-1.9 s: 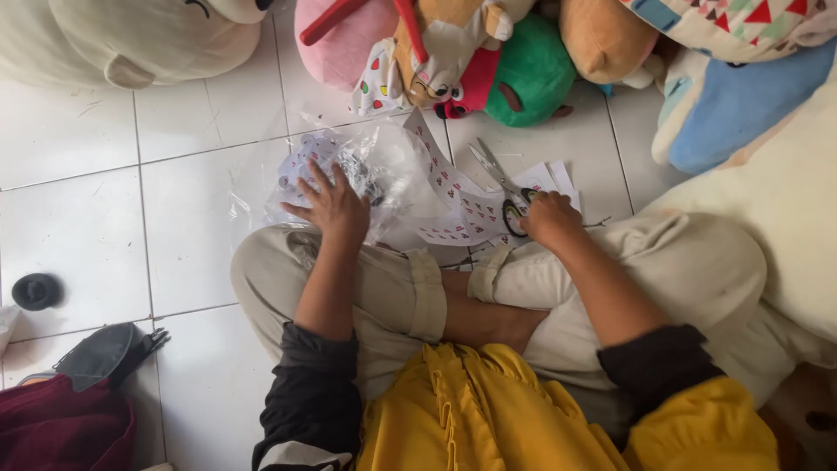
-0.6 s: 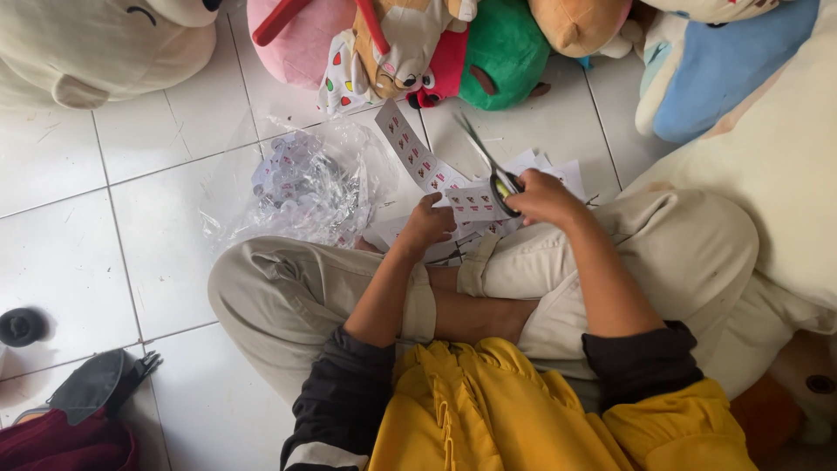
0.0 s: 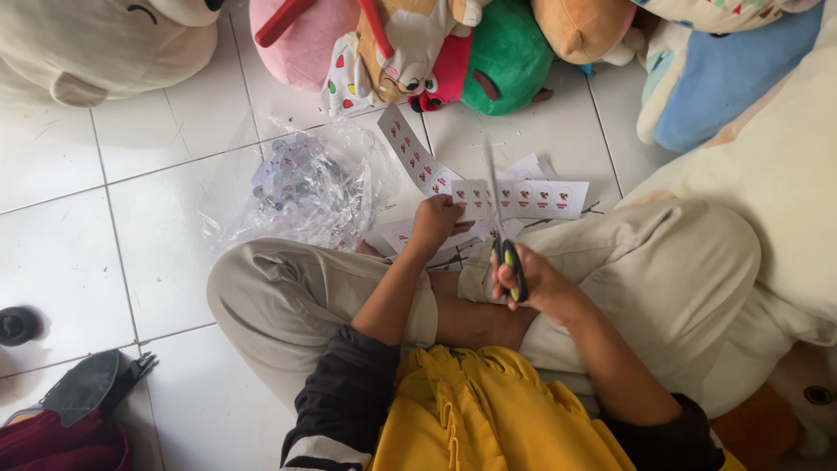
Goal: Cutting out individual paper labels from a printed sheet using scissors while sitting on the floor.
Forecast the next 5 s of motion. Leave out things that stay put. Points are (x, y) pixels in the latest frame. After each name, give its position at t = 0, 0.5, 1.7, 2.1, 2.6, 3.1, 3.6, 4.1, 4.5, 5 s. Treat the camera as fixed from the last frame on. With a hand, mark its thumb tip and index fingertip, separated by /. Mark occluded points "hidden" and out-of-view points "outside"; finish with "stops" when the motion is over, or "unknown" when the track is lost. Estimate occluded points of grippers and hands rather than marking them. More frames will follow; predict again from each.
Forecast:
black and green scissors: (501, 239) (472, 276) (479, 250) (478, 249) (480, 247) (484, 245) (484, 244) (485, 245) (490, 238) (478, 245)
strip of printed paper labels: (519, 199) (491, 111) (527, 155) (534, 162) (532, 156) (526, 149) (511, 145) (490, 155) (471, 179) (471, 179)
left hand: (465, 203)/(459, 202) (406, 180)/(408, 185) (445, 200)/(449, 198) (445, 203)/(449, 201) (444, 201)/(448, 201) (441, 200)/(445, 200) (439, 197)/(443, 199) (439, 198)/(444, 199) (438, 198)/(442, 200) (435, 197)/(435, 196)
right hand: (496, 266)/(494, 268) (486, 323)/(476, 306) (472, 295)/(474, 271) (470, 301)/(474, 272) (472, 291)/(481, 269) (478, 295)/(485, 269) (479, 283)/(486, 268) (481, 273)/(489, 274) (486, 260)/(492, 264) (481, 294)/(470, 261)

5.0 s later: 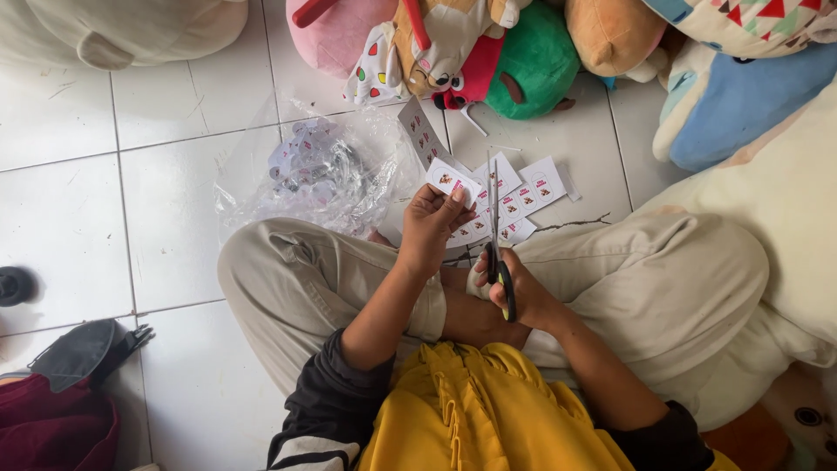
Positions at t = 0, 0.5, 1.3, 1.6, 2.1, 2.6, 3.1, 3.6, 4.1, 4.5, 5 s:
single paper label with pink print: (452, 182) (462, 198) (460, 197) (459, 197) (457, 197) (455, 196) (454, 196) (452, 194) (449, 193) (447, 193) (442, 191)
left hand: (459, 191)/(458, 191) (476, 202)/(469, 199) (478, 209)/(472, 202) (476, 209)/(470, 202) (475, 205)/(469, 204) (474, 205)/(466, 204) (473, 205)/(465, 204) (472, 203)/(465, 200) (465, 206)/(458, 202) (463, 206)/(457, 203) (459, 209)/(453, 205)

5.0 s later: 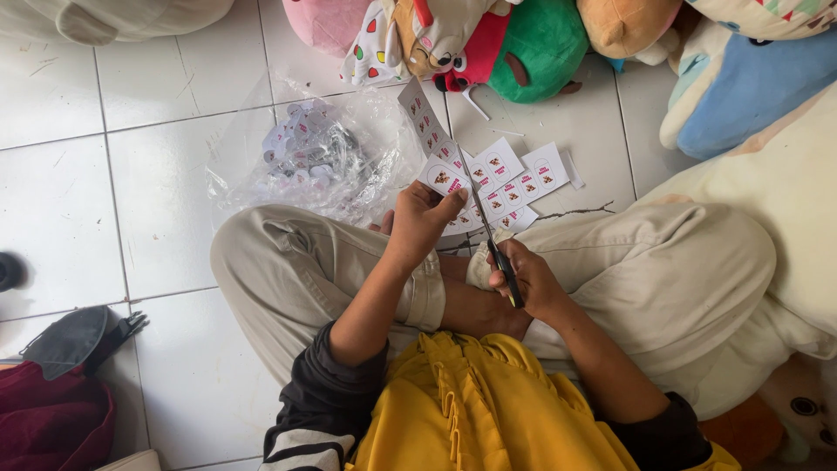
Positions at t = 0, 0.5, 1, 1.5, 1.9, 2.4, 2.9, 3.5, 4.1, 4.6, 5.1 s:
single paper label with pink print: (443, 178) (456, 183) (459, 183) (459, 185) (457, 185) (455, 188) (452, 188) (450, 187) (450, 186) (450, 184) (450, 177)
left hand: (460, 197)/(454, 192) (469, 198)/(463, 197) (472, 203)/(465, 199) (472, 204)/(466, 198) (472, 203)/(464, 201) (466, 203)/(456, 204) (467, 205)/(454, 214) (464, 202)/(451, 209) (465, 202)/(452, 212) (463, 199)/(453, 202) (455, 182)/(456, 189)

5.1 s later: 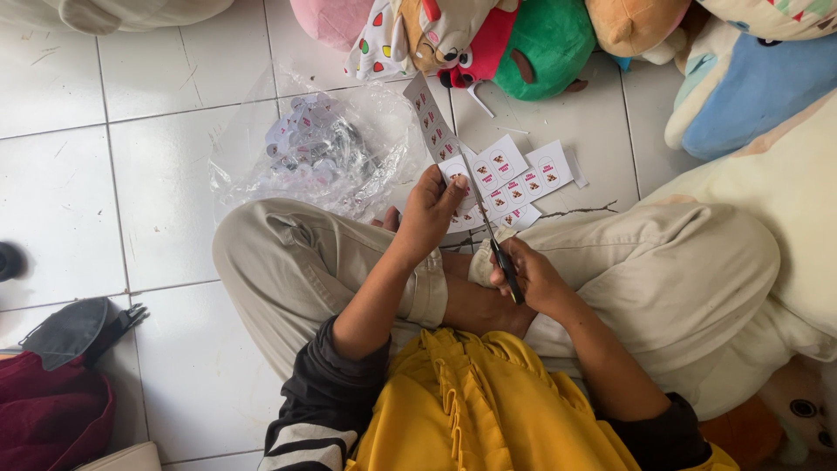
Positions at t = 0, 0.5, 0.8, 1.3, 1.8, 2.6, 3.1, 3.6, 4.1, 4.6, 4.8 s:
single paper label with pink print: (455, 174) (480, 198) (478, 199) (475, 198) (473, 200) (466, 204) (472, 192) stops
left hand: (460, 179)/(461, 186) (481, 205)/(479, 202) (478, 203)/(478, 203) (477, 205)/(476, 205) (473, 207)/(471, 210) (469, 212)/(463, 217) (479, 192)/(479, 201) (482, 200)/(480, 205) stops
right hand: (485, 275)/(493, 265) (505, 281)/(493, 263) (498, 276)/(493, 261) (493, 276)/(494, 257) (495, 278)/(501, 260) (501, 278)/(508, 267) (488, 277)/(498, 254) (496, 280)/(493, 264) stops

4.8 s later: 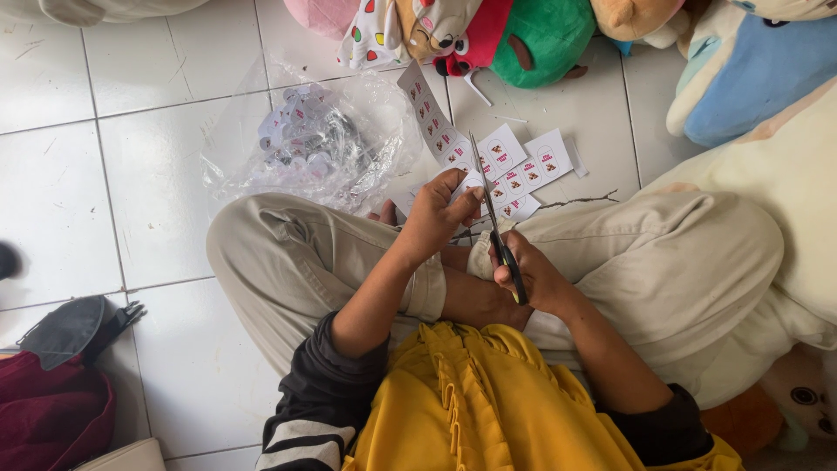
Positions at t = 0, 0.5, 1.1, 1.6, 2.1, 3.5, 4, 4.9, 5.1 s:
single paper label with pink print: (469, 187) (464, 190) (460, 193) (458, 196) (455, 197) (464, 185) stops
left hand: (481, 191)/(480, 195) (473, 196)/(474, 199) (472, 201)/(469, 206) (471, 204)/(468, 209) (466, 205)/(466, 211) (484, 198)/(478, 188) (482, 198)/(478, 188) (488, 195)/(483, 183) (489, 195)/(483, 182)
right hand: (493, 272)/(491, 254) (496, 275)/(497, 259) (498, 275)/(504, 261) (500, 279)/(510, 268) (501, 283)/(510, 269) (500, 279)/(480, 260) (498, 272)/(483, 255) stops

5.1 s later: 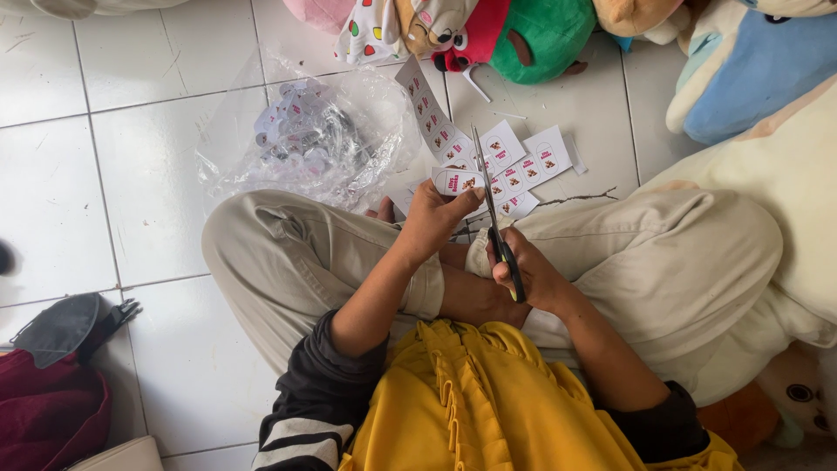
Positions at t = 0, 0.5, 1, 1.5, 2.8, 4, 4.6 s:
left hand: (489, 192)/(483, 179) (480, 198)/(475, 189) (471, 203)/(466, 195) (468, 203)/(464, 199) (474, 176)/(467, 175) (479, 189)/(472, 183) (476, 190)/(470, 185)

